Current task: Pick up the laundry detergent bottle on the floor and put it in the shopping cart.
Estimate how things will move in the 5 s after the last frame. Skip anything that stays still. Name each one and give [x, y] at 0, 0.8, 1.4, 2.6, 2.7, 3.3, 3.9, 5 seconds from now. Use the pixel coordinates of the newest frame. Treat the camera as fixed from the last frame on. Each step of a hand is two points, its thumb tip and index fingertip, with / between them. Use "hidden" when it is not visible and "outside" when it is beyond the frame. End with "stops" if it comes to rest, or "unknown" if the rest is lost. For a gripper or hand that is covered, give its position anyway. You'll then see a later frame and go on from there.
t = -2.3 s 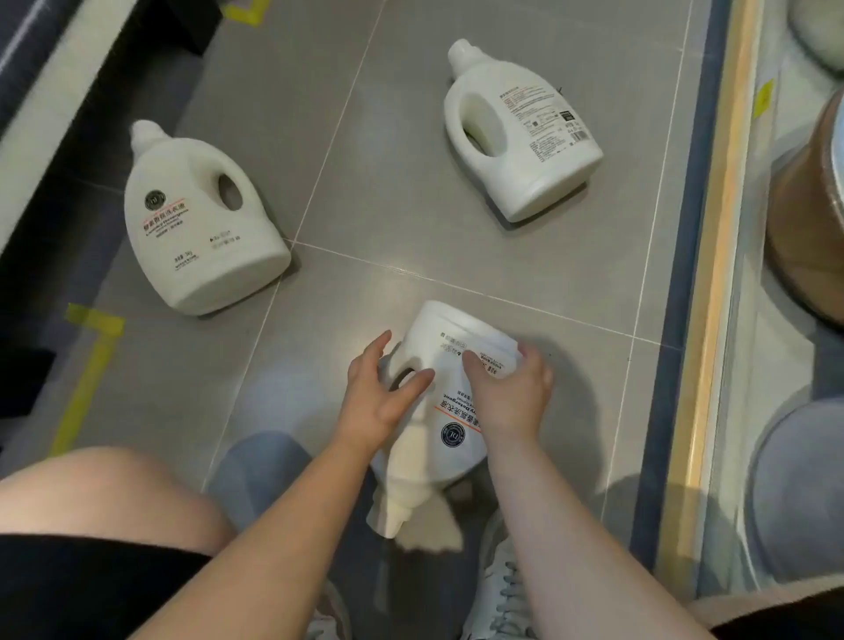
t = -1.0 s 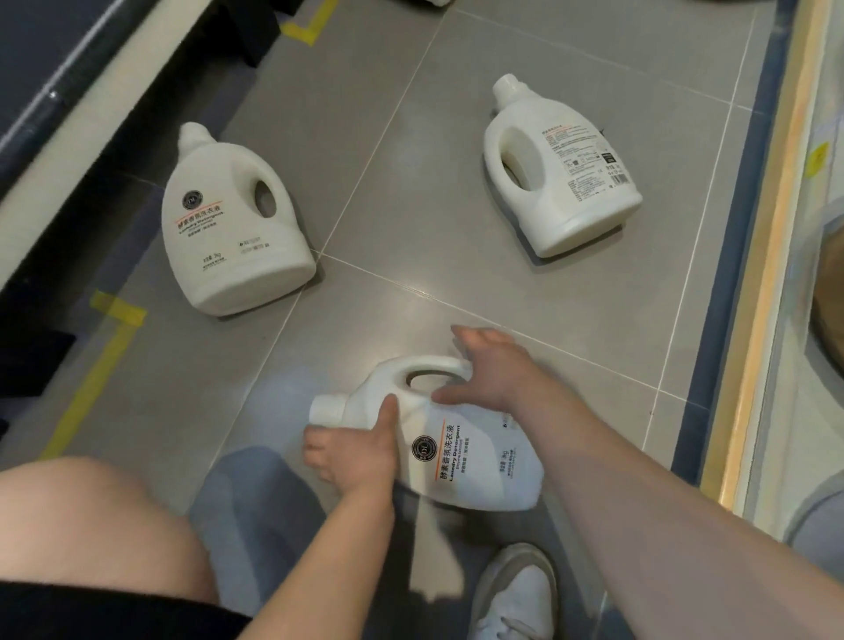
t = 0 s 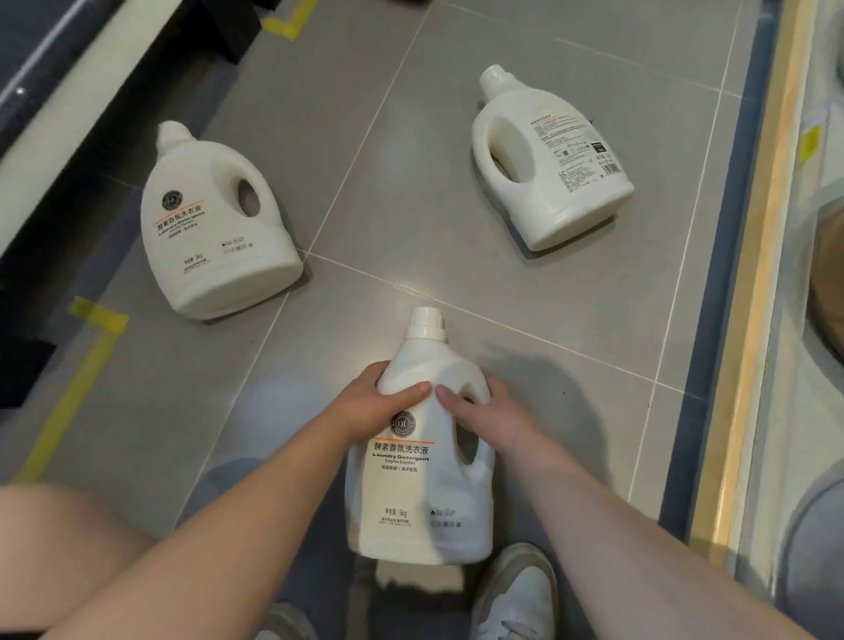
white laundry detergent bottle: [422, 449] [433, 296] [429, 345] hidden hidden hidden hidden hidden
left hand: [430, 386]/[402, 372] [429, 296]/[396, 225] [419, 393]/[411, 281] unknown
right hand: [430, 391]/[458, 387] [447, 298]/[496, 254] [440, 392]/[464, 294] unknown

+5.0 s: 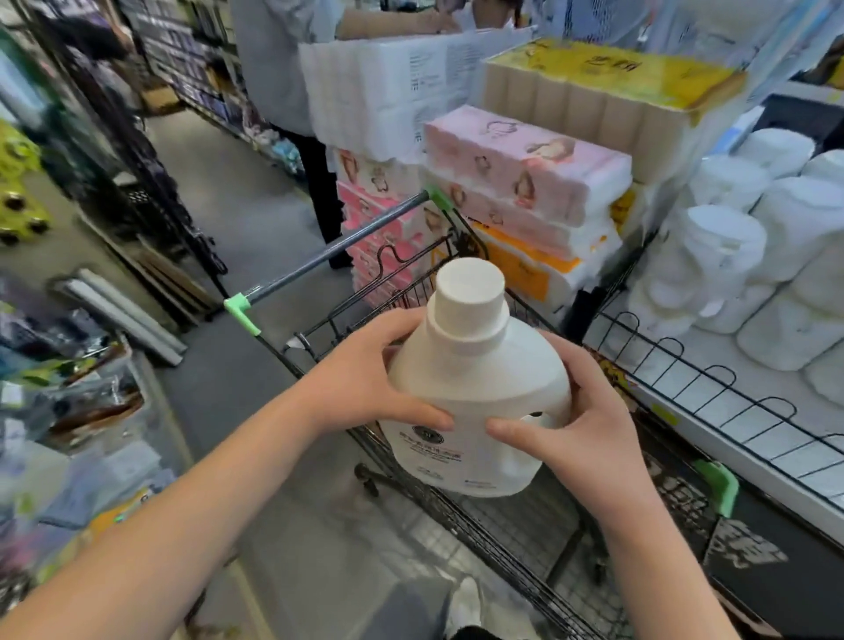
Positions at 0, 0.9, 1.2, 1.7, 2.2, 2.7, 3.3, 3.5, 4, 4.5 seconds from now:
white laundry detergent bottle: [472, 393] [452, 339] [447, 365] [448, 421] [439, 444] [436, 443] [433, 322] [433, 322] hidden hidden
left hand: [450, 423]/[459, 321] [439, 377]/[457, 315] [431, 399]/[457, 348] [427, 438]/[455, 398] [416, 454]/[443, 420] [413, 457]/[441, 415] [505, 297]/[521, 258] [552, 213]/[571, 177] [701, 229]/[788, 166] outside
right hand: [481, 435]/[524, 340] [455, 382]/[490, 334] [443, 402]/[474, 362] [441, 448]/[468, 414] [435, 464]/[460, 430] [427, 454]/[463, 428] [528, 296]/[565, 269] [583, 224]/[639, 190] [779, 230]/outside unknown

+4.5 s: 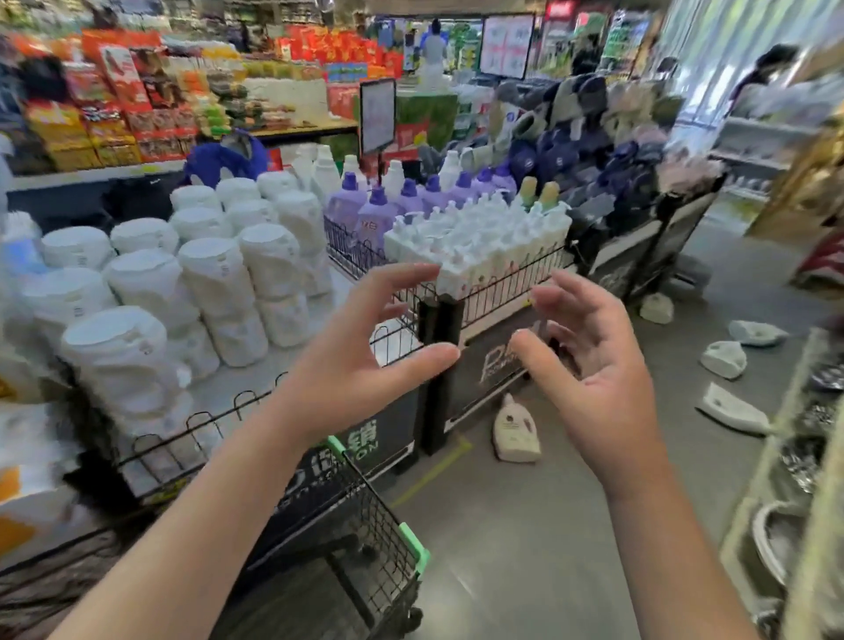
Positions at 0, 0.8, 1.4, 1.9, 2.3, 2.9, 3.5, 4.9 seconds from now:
white laundry detergent bottle: [516, 430] [516, 430] [516, 430] [516, 430] [516, 430] [516, 430] [514, 434] [527, 447]
left hand: [450, 347]/[434, 273] [699, 286]/[681, 252] [650, 212]/[643, 195] [642, 234]/[628, 225] [588, 290]/[574, 284] [531, 393]/[520, 386] [516, 425]/[500, 419] [527, 424]/[515, 421]
right hand: [518, 334]/[551, 276] [742, 301]/[760, 267] [693, 221]/[704, 203] [651, 243]/[656, 230] [601, 294]/[602, 286] [536, 387]/[541, 379] [522, 425]/[535, 422] [533, 425]/[545, 426]

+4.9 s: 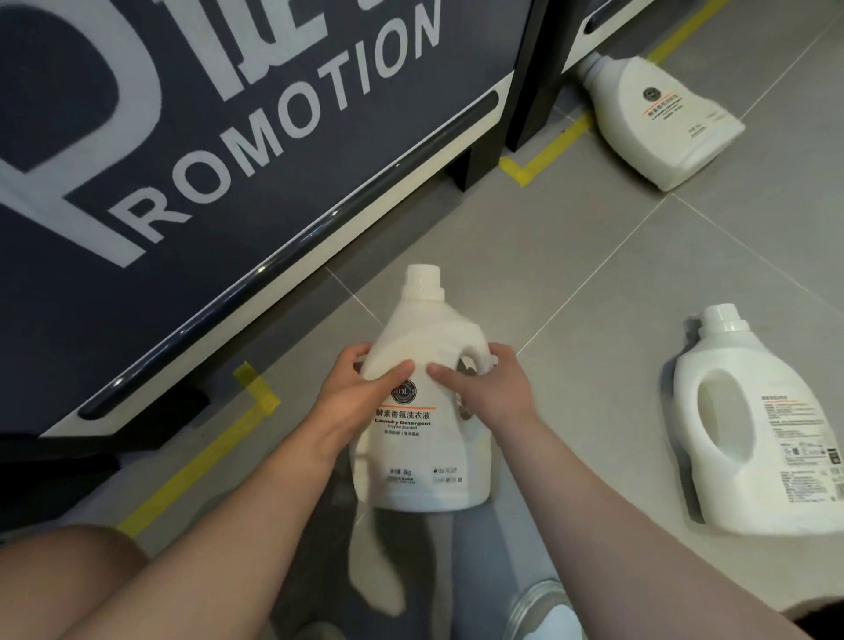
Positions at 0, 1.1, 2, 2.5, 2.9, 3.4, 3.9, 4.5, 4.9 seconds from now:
white laundry detergent bottle: [423, 402] [437, 385] hidden hidden hidden hidden hidden hidden hidden
left hand: [412, 364]/[381, 347] [429, 442]/[418, 340] unknown
right hand: [429, 367]/[476, 352] [443, 443]/[454, 344] unknown

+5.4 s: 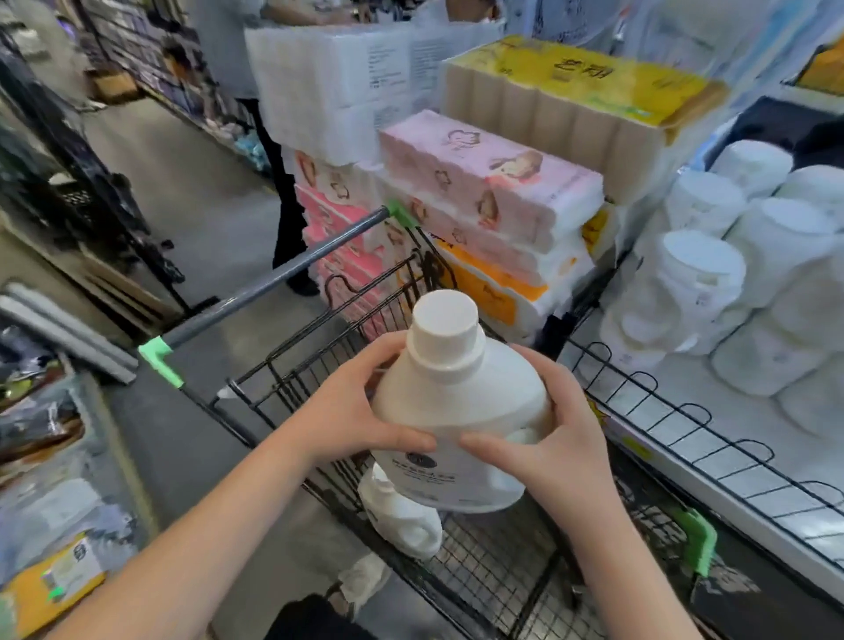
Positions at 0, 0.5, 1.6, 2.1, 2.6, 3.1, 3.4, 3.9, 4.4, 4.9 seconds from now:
white laundry detergent bottle: [458, 412] [447, 378] [436, 442] [434, 458] [442, 458] [442, 458] [442, 458] [442, 458] hidden hidden
left hand: [438, 445]/[437, 339] [416, 394]/[442, 316] [417, 449]/[445, 403] [413, 460]/[447, 424] [441, 393]/[468, 355] [568, 223]/[606, 146] [644, 227]/[712, 122] outside unknown
right hand: [458, 449]/[504, 357] [427, 402]/[479, 346] [420, 458]/[457, 426] [421, 469]/[459, 440] [466, 401]/[513, 384] [601, 213]/[698, 174] [657, 227]/[814, 166] unknown

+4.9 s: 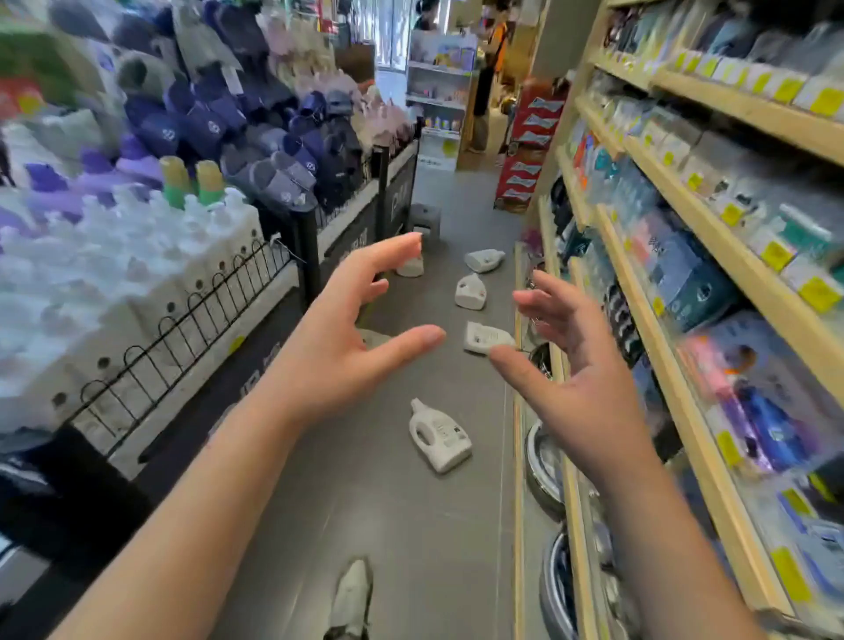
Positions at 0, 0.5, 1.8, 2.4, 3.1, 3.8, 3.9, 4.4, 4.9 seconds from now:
white laundry detergent bottle: [439, 437] [439, 437] [439, 437] [439, 437] [439, 434] [429, 440] [429, 439] [439, 406] [442, 391]
left hand: [437, 326]/[416, 244] [408, 197]/[400, 158] [449, 304]/[435, 298] [431, 400]/[414, 404] [433, 421]/[417, 418] [437, 422]/[420, 417] [436, 422]/[421, 417] [441, 400]/[430, 387] [436, 405]/[433, 380]
right hand: [491, 343]/[527, 278] [427, 190]/[449, 158] [462, 300]/[469, 289] [437, 395]/[441, 380] [438, 421]/[452, 424] [436, 423]/[449, 436] [436, 424]/[446, 434] [441, 404]/[455, 405] [439, 406]/[456, 389]

